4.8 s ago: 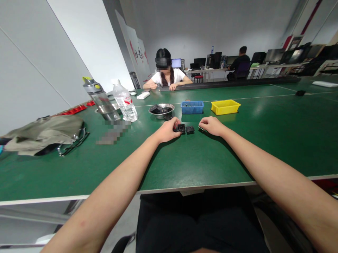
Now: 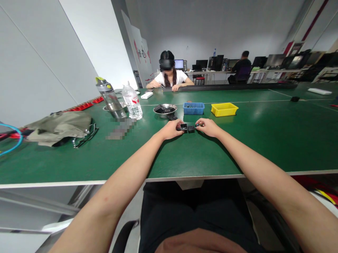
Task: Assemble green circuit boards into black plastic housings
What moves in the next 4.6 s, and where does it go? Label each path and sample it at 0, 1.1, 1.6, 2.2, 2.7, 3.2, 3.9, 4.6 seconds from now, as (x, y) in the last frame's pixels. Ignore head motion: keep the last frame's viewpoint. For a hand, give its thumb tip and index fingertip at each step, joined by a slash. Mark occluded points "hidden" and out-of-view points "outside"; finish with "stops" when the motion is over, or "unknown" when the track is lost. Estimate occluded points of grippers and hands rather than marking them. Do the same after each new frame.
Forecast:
black square plastic cover: (191, 129) (191, 129) (191, 129) (191, 129) (192, 129) (192, 128) (196, 121) (191, 127)

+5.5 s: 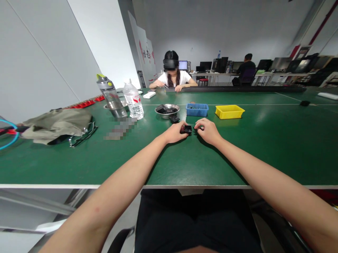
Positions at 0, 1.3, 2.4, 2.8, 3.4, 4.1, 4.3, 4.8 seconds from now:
black plastic housing: (187, 129) (186, 131) (176, 121) (177, 126) (188, 142) (186, 136) stops
green circuit board: (201, 128) (201, 128) (201, 128) (201, 128) (208, 121) (194, 131) stops
left hand: (187, 135)/(187, 129) (185, 134)/(188, 129) (179, 126)/(178, 121) (177, 130)/(178, 126) (185, 144)/(191, 138) (184, 138)/(188, 133) stops
right hand: (199, 129)/(194, 131) (195, 133)/(188, 129) (199, 131)/(192, 131) (186, 143)/(181, 141) (210, 125)/(208, 122) (197, 137)/(195, 131) stops

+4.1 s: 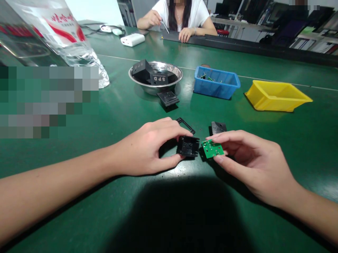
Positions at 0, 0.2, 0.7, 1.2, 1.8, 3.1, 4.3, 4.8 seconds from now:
black plastic housing: (189, 147) (189, 147) (190, 149) (189, 149) (195, 157) (202, 165) (203, 171) (204, 173)
green circuit board: (213, 149) (213, 149) (213, 151) (216, 156) (210, 159) hidden hidden hidden
left hand: (183, 153)/(194, 140) (182, 152)/(194, 140) (183, 153)/(193, 142) (183, 153)/(194, 142) (192, 159)/(200, 146) (201, 173)/(207, 152) (206, 181)/(208, 156) (206, 184)/(205, 161)
right hand: (214, 158)/(212, 144) (215, 158)/(213, 146) (214, 161)/(212, 147) (215, 162)/(211, 149) (209, 158)/(213, 151) (211, 170)/(217, 159) (215, 176)/(218, 169) (213, 179)/(216, 166)

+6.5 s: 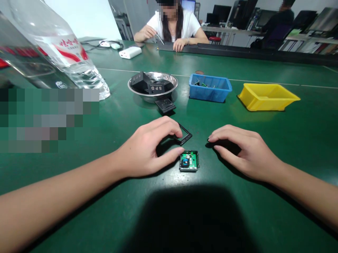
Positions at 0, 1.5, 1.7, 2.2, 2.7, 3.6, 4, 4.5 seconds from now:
black plastic housing: (189, 161) (191, 156) (192, 156) (191, 153) (193, 154) (202, 151) (201, 151) (198, 148)
green circuit board: (189, 161) (191, 156) (191, 156) (191, 153) (193, 154) (201, 150) (200, 150) (198, 147)
black square plastic cover: hidden (209, 142) (211, 144) (217, 130) stops
black rectangular plastic frame: (182, 134) (182, 134) (182, 134) (180, 128) (178, 127) (199, 146) (201, 151) (198, 148)
left hand: (183, 149)/(182, 141) (187, 168)/(188, 150) (187, 166)/(187, 151) (176, 143)/(182, 130) (175, 129)/(176, 131) (195, 143)/(192, 138) (192, 153)/(195, 140) (193, 152)/(191, 140)
right hand: (217, 147)/(208, 146) (213, 147)/(203, 136) (213, 147)/(204, 141) (222, 137)/(216, 128) (207, 176)/(196, 164) (217, 157)/(206, 149) (206, 168)/(202, 145) (207, 162)/(198, 140)

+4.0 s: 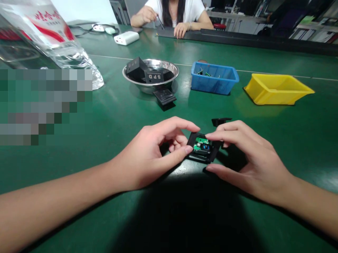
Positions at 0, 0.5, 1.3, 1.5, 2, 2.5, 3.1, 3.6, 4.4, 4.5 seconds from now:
black plastic housing: (203, 147) (200, 143) (201, 153) (201, 154) (201, 155) (201, 156) (200, 157) stops
green circuit board: (202, 145) (199, 143) (200, 152) (200, 153) (201, 154) (200, 155) (199, 157) stops
black rectangular plastic frame: (203, 147) (201, 144) (201, 152) (201, 153) (202, 153) (202, 154) (202, 156) stops
left hand: (194, 149)/(197, 135) (195, 148)/(193, 135) (194, 165)/(199, 142) (194, 165)/(199, 142) (193, 165)/(199, 142) (195, 167)/(192, 150) (193, 168)/(190, 152) (194, 169)/(191, 153) (197, 171)/(192, 154) (196, 171)/(192, 154)
right hand: (208, 166)/(205, 141) (209, 159)/(200, 135) (208, 168)/(202, 142) (210, 168)/(201, 144) (210, 168)/(201, 144) (210, 166)/(201, 143) (208, 168)/(200, 146) (209, 170)/(201, 148) (210, 173)/(204, 150) (210, 172)/(204, 149)

